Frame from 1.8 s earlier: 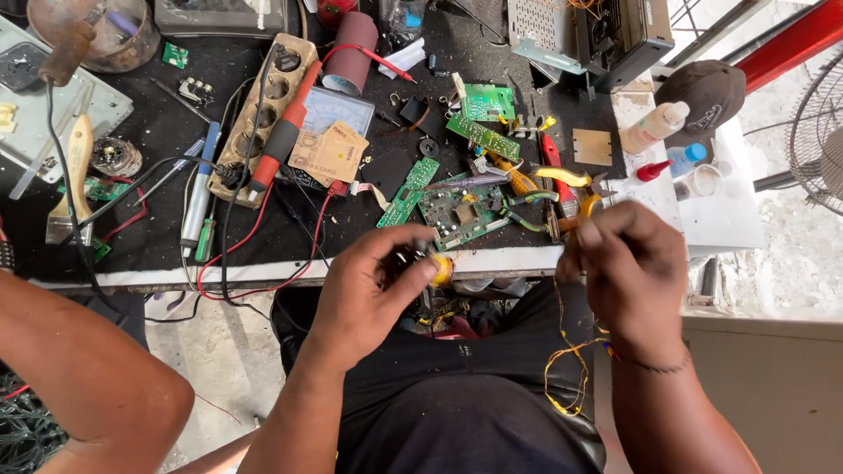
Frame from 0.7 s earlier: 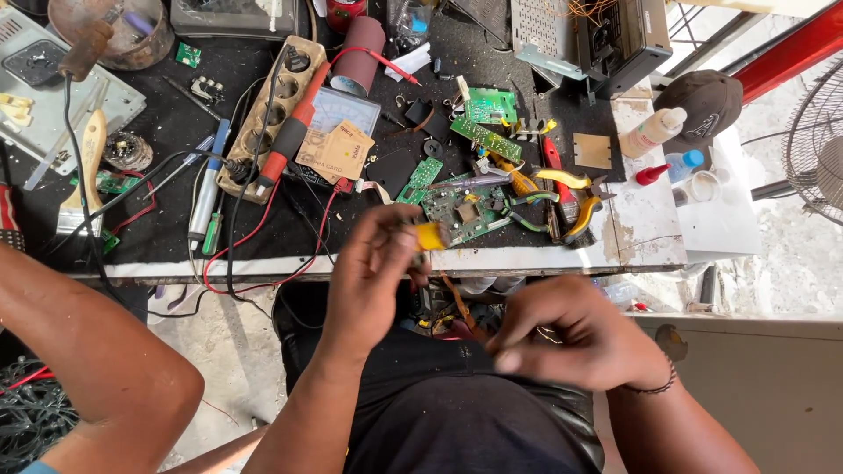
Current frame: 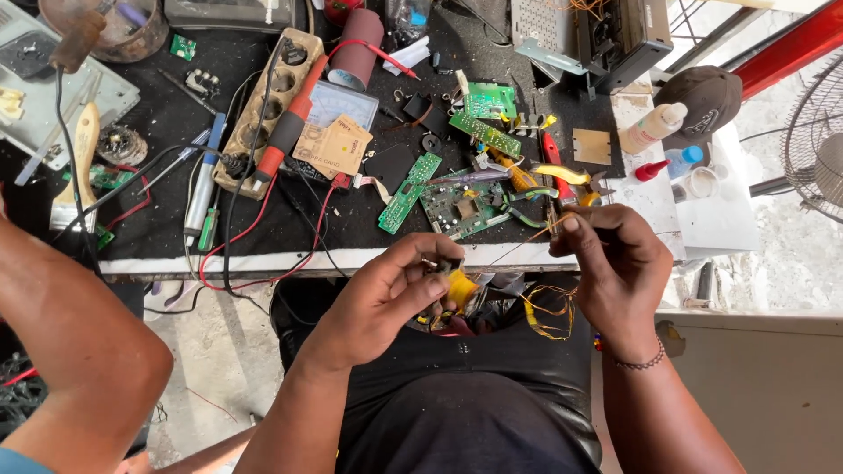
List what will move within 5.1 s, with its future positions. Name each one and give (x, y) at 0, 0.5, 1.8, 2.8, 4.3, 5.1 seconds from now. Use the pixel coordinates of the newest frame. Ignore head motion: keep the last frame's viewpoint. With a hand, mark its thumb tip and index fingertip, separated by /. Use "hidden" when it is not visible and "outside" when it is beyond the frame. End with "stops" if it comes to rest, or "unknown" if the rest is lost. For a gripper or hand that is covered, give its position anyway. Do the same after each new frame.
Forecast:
small yellow transformer bobbin: (457, 286) (464, 289) (417, 237) (459, 263) (449, 246) (406, 261)
copper wire with yellow tape scraps: (543, 283) (543, 297) (521, 323) (474, 285) (526, 327) (552, 309)
left hand: (442, 284)/(456, 249) (459, 288)/(462, 241) (388, 234)/(426, 219) (449, 251)/(469, 262) (428, 219)/(469, 207) (416, 258)/(418, 253)
right hand: (566, 218)/(563, 228) (540, 264)/(556, 190) (493, 281)/(499, 286) (466, 293)/(474, 284) (487, 246)/(482, 239) (555, 186)/(554, 169)

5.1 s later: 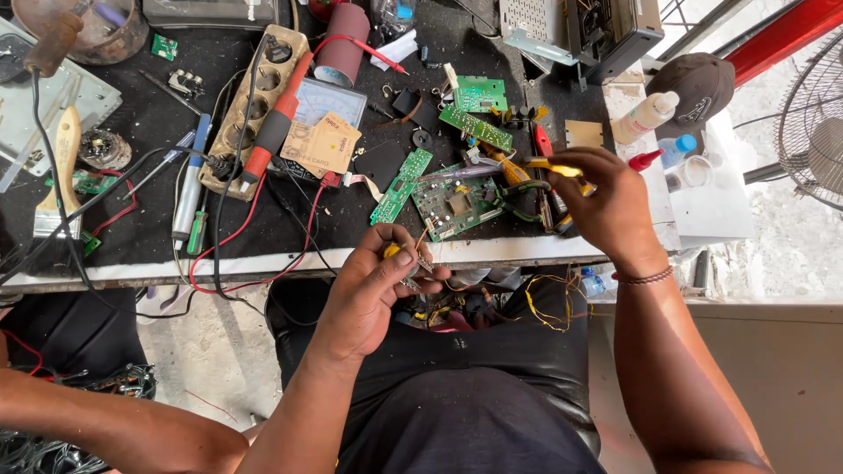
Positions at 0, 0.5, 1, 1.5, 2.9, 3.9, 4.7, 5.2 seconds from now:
small yellow transformer bobbin: (399, 257) (403, 264) (434, 271) (439, 264) (443, 274) (421, 294) (415, 266) (455, 259)
copper wire with yellow tape scraps: (547, 303) (544, 299) (540, 301) (538, 297) (472, 251) (531, 322) (552, 308) (520, 272)
green and black handled cutters: (522, 198) (522, 198) (521, 202) (554, 187) (486, 284) (482, 175) (462, 156) (462, 156)
left hand: (408, 254)/(411, 248) (394, 249)/(418, 248) (433, 278)/(448, 249) (424, 270)/(443, 247) (464, 274)/(473, 253) (466, 283)/(465, 278) (411, 243)/(441, 225) (453, 277)/(463, 207)
right hand: (550, 177)/(548, 160) (539, 200)/(543, 168) (514, 218)/(513, 178) (565, 194)/(549, 184) (481, 299)/(471, 255) (476, 192)/(486, 162) (545, 252)/(533, 249) (489, 299)/(503, 246)

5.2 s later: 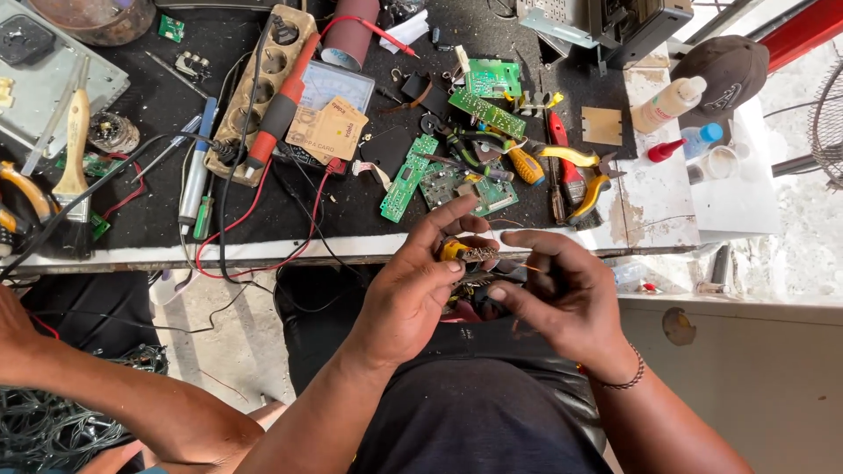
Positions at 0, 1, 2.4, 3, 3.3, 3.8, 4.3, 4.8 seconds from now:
small yellow transformer bobbin: (460, 253) (466, 280) (475, 279) (476, 267) (472, 268) (465, 260) (441, 235) (418, 213)
copper wire with yellow tape scraps: (527, 267) (494, 255) (501, 257) (507, 315) (502, 320) (516, 318) (531, 306) (531, 307)
left hand: (457, 271)/(470, 199) (449, 306)/(485, 202) (451, 299)/(501, 232) (445, 300)/(486, 229) (471, 290)/(483, 224) (471, 284)/(472, 211) (417, 207)/(414, 166) (427, 221)/(432, 155)
right hand: (494, 294)/(510, 240) (472, 328)/(481, 280) (482, 302)/(496, 274) (494, 288)/(509, 274) (491, 288)/(505, 270) (506, 277)/(519, 221) (532, 256)/(543, 211) (511, 271)/(505, 253)

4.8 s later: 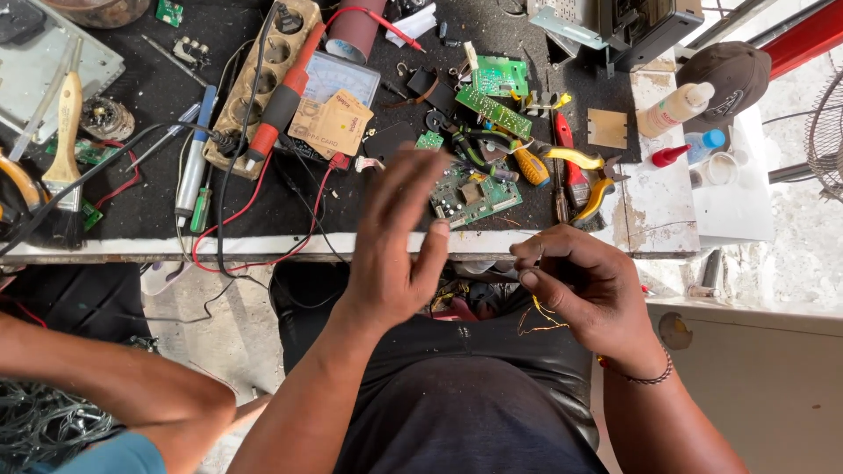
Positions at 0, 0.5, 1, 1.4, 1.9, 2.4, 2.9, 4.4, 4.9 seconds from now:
small yellow transformer bobbin: (429, 214) (407, 191) stops
copper wire with yellow tape scraps: (540, 313) (558, 306) (460, 280) (422, 239) (473, 299) (555, 355) (506, 370) (585, 354) (533, 346)
left hand: (437, 223)/(445, 155) (489, 307)/(507, 327) (443, 244)/(462, 214) (408, 243)/(461, 220) (468, 265)/(490, 225) (511, 338)/(505, 271) (405, 386)/(555, 395) (532, 354)/(504, 349) (499, 322)/(508, 286)
right hand: (520, 276)/(514, 257) (570, 255)/(570, 262) (508, 315)/(486, 306) (499, 266)/(486, 254) (483, 327)/(462, 305) (529, 310)/(509, 306) (537, 308)/(520, 304) (553, 325)/(534, 309) (515, 335)/(495, 323)

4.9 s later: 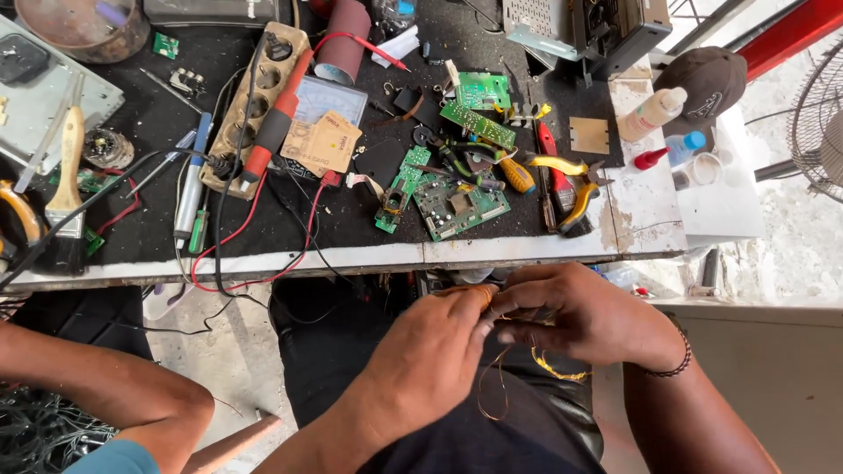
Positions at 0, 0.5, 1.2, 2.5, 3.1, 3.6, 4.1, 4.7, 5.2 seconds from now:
copper wire with yellow tape scraps: (520, 349) (509, 330) (489, 300) (474, 300) (476, 245) (416, 242) (480, 287) (508, 232) (377, 268)
left hand: (487, 327)/(494, 291) (458, 283)/(464, 275) (447, 278)/(443, 265) (435, 245)/(418, 257) (445, 249)/(443, 259) (406, 240)/(413, 247) (481, 302)/(484, 312) (323, 273)/(324, 278) (374, 280)/(377, 289)
right hand: (500, 338)/(481, 328) (525, 300)/(507, 273) (535, 285)/(531, 278) (500, 394)/(494, 377) (590, 236)/(585, 235) (557, 268)/(559, 267) (487, 292)/(478, 290) (784, 176)/(776, 183) (607, 296)/(618, 205)

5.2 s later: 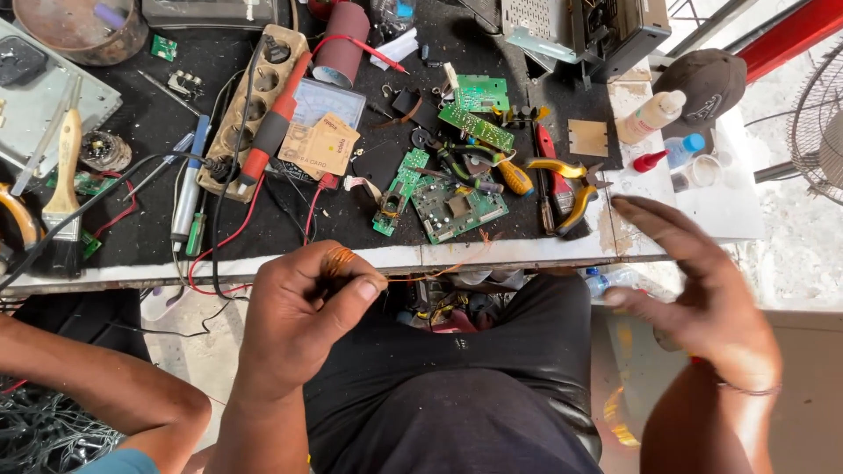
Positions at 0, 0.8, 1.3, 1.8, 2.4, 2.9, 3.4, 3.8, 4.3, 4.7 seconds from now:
copper wire with yellow tape scraps: (375, 270) (408, 274) (413, 273) (470, 326) (414, 281) (471, 353) (464, 350) (439, 302) (461, 316) (476, 331)
left hand: (372, 282)/(375, 290) (386, 285)/(381, 300) (435, 290)/(433, 302) (455, 394)/(509, 318) (323, 363)/(432, 232) (464, 442)/(471, 379) (413, 395)/(522, 375) (395, 369)/(467, 256) (486, 396)/(498, 295) (501, 365)/(464, 364)
right hand: (607, 299)/(619, 207) (559, 238)/(543, 234) (476, 314)/(466, 243) (507, 254)/(491, 249) (463, 328)/(448, 321) (500, 340)/(486, 330) (502, 320)/(485, 310) (484, 337)/(475, 332) (502, 330)/(488, 326) (503, 329)/(497, 312)

